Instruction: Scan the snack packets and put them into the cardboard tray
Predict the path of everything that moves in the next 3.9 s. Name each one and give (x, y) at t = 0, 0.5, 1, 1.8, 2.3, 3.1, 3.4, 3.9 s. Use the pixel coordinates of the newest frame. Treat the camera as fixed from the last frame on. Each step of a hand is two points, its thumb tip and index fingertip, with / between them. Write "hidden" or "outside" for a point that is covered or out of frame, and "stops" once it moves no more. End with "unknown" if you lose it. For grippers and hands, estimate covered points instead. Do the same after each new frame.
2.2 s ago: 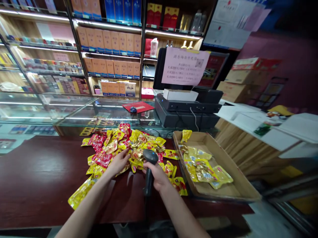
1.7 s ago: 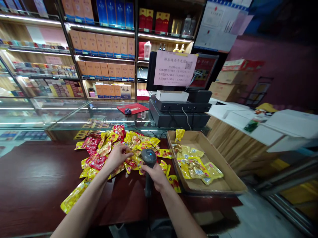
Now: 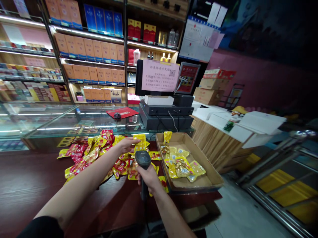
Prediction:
black handheld barcode scanner: (144, 171) (162, 161) (205, 160) (147, 173) (146, 174) (139, 175) (138, 177) (140, 175)
yellow snack packet: (140, 142) (147, 151) (188, 149) (173, 165) stops
gold and yellow snack packet: hidden hidden hidden hidden (133, 164) (124, 147) (125, 147) (128, 152)
left hand: (142, 141)/(138, 141) (142, 135)/(148, 144) (177, 130)/(186, 144) (122, 148)/(129, 154) (137, 165)/(134, 161) (132, 149)/(126, 147) (133, 151)/(126, 149) (133, 151)/(128, 150)
right hand: (136, 167)/(137, 169) (157, 155)/(157, 152) (200, 152)/(199, 150) (142, 167)/(142, 164) (140, 169)/(141, 166) (131, 172)/(133, 176) (130, 174)/(132, 179) (133, 170)/(134, 171)

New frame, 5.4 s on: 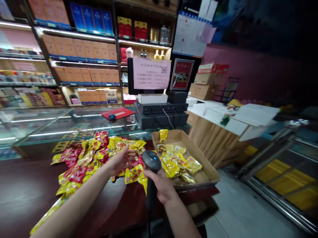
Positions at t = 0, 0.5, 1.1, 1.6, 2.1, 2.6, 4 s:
black handheld barcode scanner: (152, 174) (141, 181) (144, 177) (138, 188) (137, 187) (153, 170) (150, 180)
yellow snack packet: (134, 175) (132, 175) (135, 172) (132, 155) (132, 153) (141, 161) (168, 166)
yellow snack packet: (135, 175) (135, 175) (135, 175) (135, 175) (135, 175) (135, 175) (142, 176)
left hand: (129, 145)/(135, 152) (125, 171)/(127, 168) (134, 168)/(132, 165) (130, 154)/(126, 152) (130, 153)/(126, 152) (135, 152)/(136, 152) (137, 161)/(141, 165)
right hand: (144, 171)/(144, 167) (134, 176)/(137, 172) (139, 172)/(140, 168) (129, 184)/(131, 189) (128, 185)/(130, 187) (146, 165)/(148, 163) (143, 173)/(144, 171)

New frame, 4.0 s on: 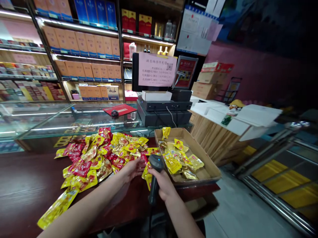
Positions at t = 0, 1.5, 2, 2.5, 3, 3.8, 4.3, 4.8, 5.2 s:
black handheld barcode scanner: (155, 176) (142, 175) (153, 171) (218, 165) (203, 172) (162, 199) (151, 180) (141, 177) (138, 169)
yellow snack packet: (147, 172) (133, 159) (139, 170) (191, 157) (173, 163) stops
yellow snack packet: (150, 182) (150, 182) (150, 182) (150, 182) (150, 182) (149, 187) (134, 173) (131, 148) (129, 148)
left hand: (141, 157)/(145, 162) (135, 162)/(134, 158) (139, 158)/(142, 161) (190, 132)/(199, 146) (175, 136)/(183, 148) (148, 173)/(151, 177) (140, 172)/(138, 167) (139, 150)/(131, 146) (136, 144)/(128, 143)
right hand: (148, 169)/(149, 168) (133, 170)/(136, 176) (145, 167)/(146, 164) (210, 157)/(207, 154) (195, 166)/(192, 163) (153, 193)/(156, 182) (141, 178)/(142, 172) (131, 173)/(134, 177) (129, 166)/(131, 169)

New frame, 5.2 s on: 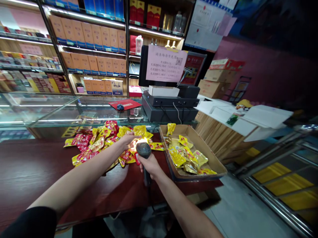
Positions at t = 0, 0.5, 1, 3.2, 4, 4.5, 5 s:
black handheld barcode scanner: (145, 161) (162, 150) (210, 141) (151, 151) (155, 150) (180, 159) (236, 160)
yellow snack packet: (140, 139) (148, 143) (184, 145) hidden hidden hidden hidden
long yellow snack packet: (79, 187) (79, 187) hidden hidden (140, 142) (154, 153) (205, 164)
left hand: (143, 137)/(134, 136) (147, 129)/(150, 137) (182, 115)/(188, 131) unknown
right hand: (136, 157)/(139, 160) (156, 146)/(158, 143) (204, 133)/(205, 133) (141, 148)/(144, 152) (146, 146)/(147, 143) (173, 152)/(169, 149) (226, 153)/(221, 150)

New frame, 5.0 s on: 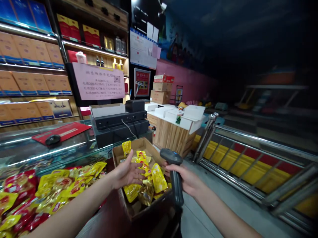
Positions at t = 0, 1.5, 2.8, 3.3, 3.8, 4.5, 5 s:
black handheld barcode scanner: (174, 173) outside (88, 230) (102, 198) (146, 154) (96, 206) (101, 211)
yellow snack packet: hidden outside (71, 191) (78, 196) (130, 156) hidden hidden
left hand: (132, 150)/(146, 166) outside/(49, 237) (74, 186)/(74, 183) (66, 177)/(81, 186) (115, 136)/(125, 145) (35, 192)/(60, 198) (73, 201)/(76, 203)
right hand: (166, 168)/(163, 164) outside (74, 237)/(77, 236) (93, 197)/(93, 189) (139, 151)/(140, 149) (87, 204)/(88, 202) (92, 208)/(95, 206)

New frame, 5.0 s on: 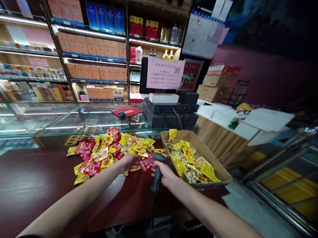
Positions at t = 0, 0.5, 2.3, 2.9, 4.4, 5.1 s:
black handheld barcode scanner: (158, 169) (158, 175) (156, 160) (202, 147) (149, 151) (155, 153)
red snack packet: (147, 163) (149, 171) (142, 148) (183, 140) (187, 152) (187, 152)
left hand: (140, 155)/(141, 157) (149, 166)/(145, 173) (144, 148)/(140, 145) (170, 121)/(179, 135) (136, 150)/(138, 146) (141, 144)/(140, 142)
right hand: (153, 164)/(154, 164) (152, 169)/(152, 169) (150, 157)/(151, 152) (195, 141)/(196, 140) (145, 146)/(144, 145) (150, 151)/(149, 147)

